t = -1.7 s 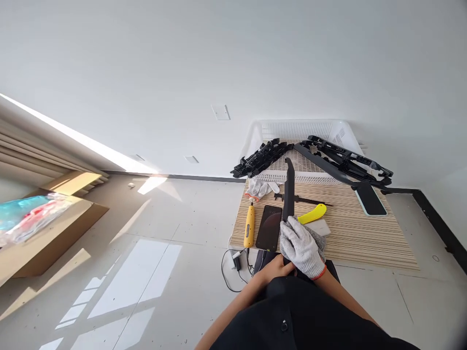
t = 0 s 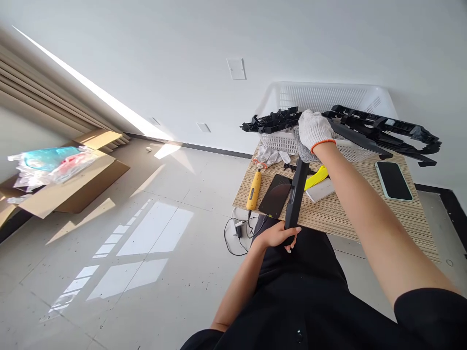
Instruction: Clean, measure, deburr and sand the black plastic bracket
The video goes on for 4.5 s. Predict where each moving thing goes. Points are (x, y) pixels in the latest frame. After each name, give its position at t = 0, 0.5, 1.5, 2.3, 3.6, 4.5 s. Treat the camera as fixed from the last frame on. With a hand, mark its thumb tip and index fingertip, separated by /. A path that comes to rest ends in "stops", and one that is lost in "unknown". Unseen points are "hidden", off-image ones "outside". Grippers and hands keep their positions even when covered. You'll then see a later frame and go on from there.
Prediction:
long black plastic bracket: (300, 178) (302, 176) (301, 176) (303, 180) (309, 181) (305, 157)
grey cloth: (303, 148) hidden hidden (300, 144) hidden (316, 182)
left hand: (303, 229)/(293, 246) (302, 228)/(293, 244) (299, 228)/(292, 237) (306, 226)/(303, 239) (301, 229)/(296, 249) (300, 228)/(300, 238)

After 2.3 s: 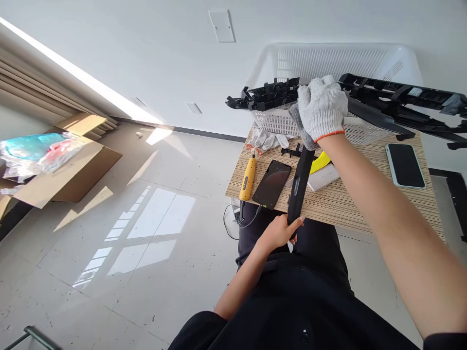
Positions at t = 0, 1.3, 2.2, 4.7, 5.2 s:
long black plastic bracket: (304, 167) (309, 168) (306, 140) (304, 153) (298, 165)
grey cloth: (301, 124) hidden (318, 169) (327, 185) (341, 174)
left hand: (305, 217)/(302, 229) (300, 220)/(294, 240) (298, 219)/(299, 228) (268, 202)/(275, 212) (275, 203)/(281, 217)

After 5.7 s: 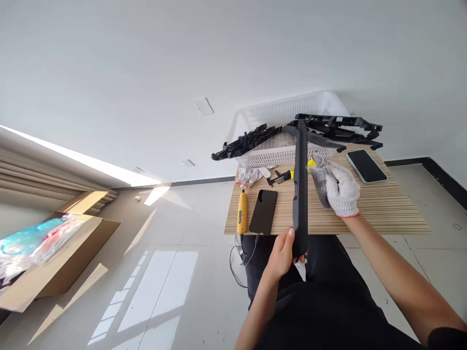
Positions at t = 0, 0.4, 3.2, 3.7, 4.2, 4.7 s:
long black plastic bracket: (301, 185) (300, 180) (285, 152) (271, 151) (274, 146) (277, 141)
grey cloth: (320, 182) (307, 194) (300, 191) (290, 180) (294, 191) (280, 151)
left hand: (293, 228)/(300, 245) (303, 225)/(306, 219) (305, 211)/(302, 204) (305, 210)/(298, 196) unknown
right hand: (326, 177)/(323, 168) (314, 210)/(307, 201) (284, 209)/(285, 191) (277, 198)/(274, 183) (282, 213)/(278, 197) (275, 168)/(269, 157)

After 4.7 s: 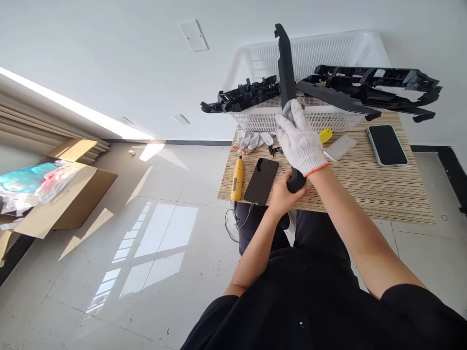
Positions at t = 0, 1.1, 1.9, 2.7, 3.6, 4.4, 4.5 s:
long black plastic bracket: (289, 97) (296, 115) (305, 114) (297, 112) (311, 107) hidden hidden
grey cloth: (291, 112) (306, 179) (304, 168) (303, 169) (315, 183) (317, 176) (321, 168)
left hand: (308, 188)/(300, 178) (290, 180)/(290, 182) (309, 195)/(304, 175) (300, 188)/(298, 181) (298, 200)/(298, 203) unknown
right hand: (281, 134)/(275, 119) (279, 206)/(283, 185) (292, 184)/(294, 165) (281, 198)/(283, 175) (294, 190)/(303, 162) (277, 188)/(291, 162) (282, 178)/(295, 154)

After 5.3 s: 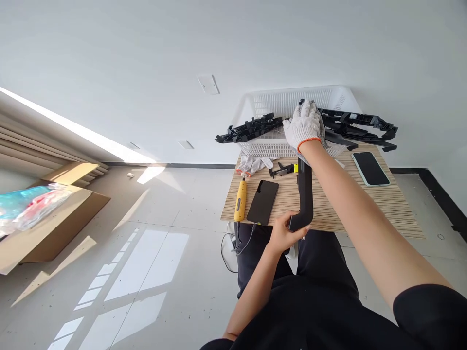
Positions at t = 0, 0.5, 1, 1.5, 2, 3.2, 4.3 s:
long black plastic bracket: (305, 170) (297, 160) (295, 170) (296, 193) (294, 164) (294, 156) (273, 156)
grey cloth: (309, 117) (305, 114) (301, 111) (308, 139) (306, 207) (321, 209) (321, 209)
left hand: (312, 228)/(303, 222) (296, 215)/(287, 219) (295, 214)/(287, 219) (303, 221)/(288, 222) (303, 228)/(295, 217) (289, 201)/(291, 195) (290, 199)/(291, 188)
right hand: (284, 118)/(298, 106) (281, 104)/(297, 90) (278, 113)/(288, 100) (283, 152)/(290, 135) (298, 212)/(293, 193) (301, 169)/(297, 162) (297, 172)/(295, 170)

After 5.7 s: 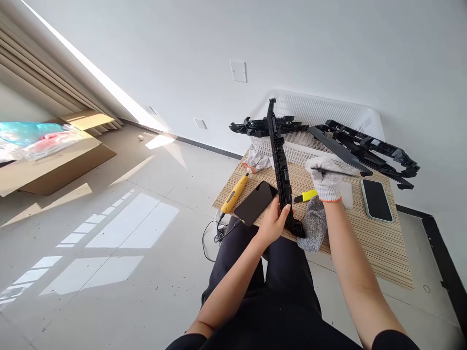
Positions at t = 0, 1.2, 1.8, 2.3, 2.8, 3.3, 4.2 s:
long black plastic bracket: (279, 165) (282, 167) (285, 165) (284, 164) (285, 163) (290, 164) (290, 164)
black caliper: (330, 171) (304, 165) (304, 159) (303, 159) (310, 181) (318, 205) (307, 212)

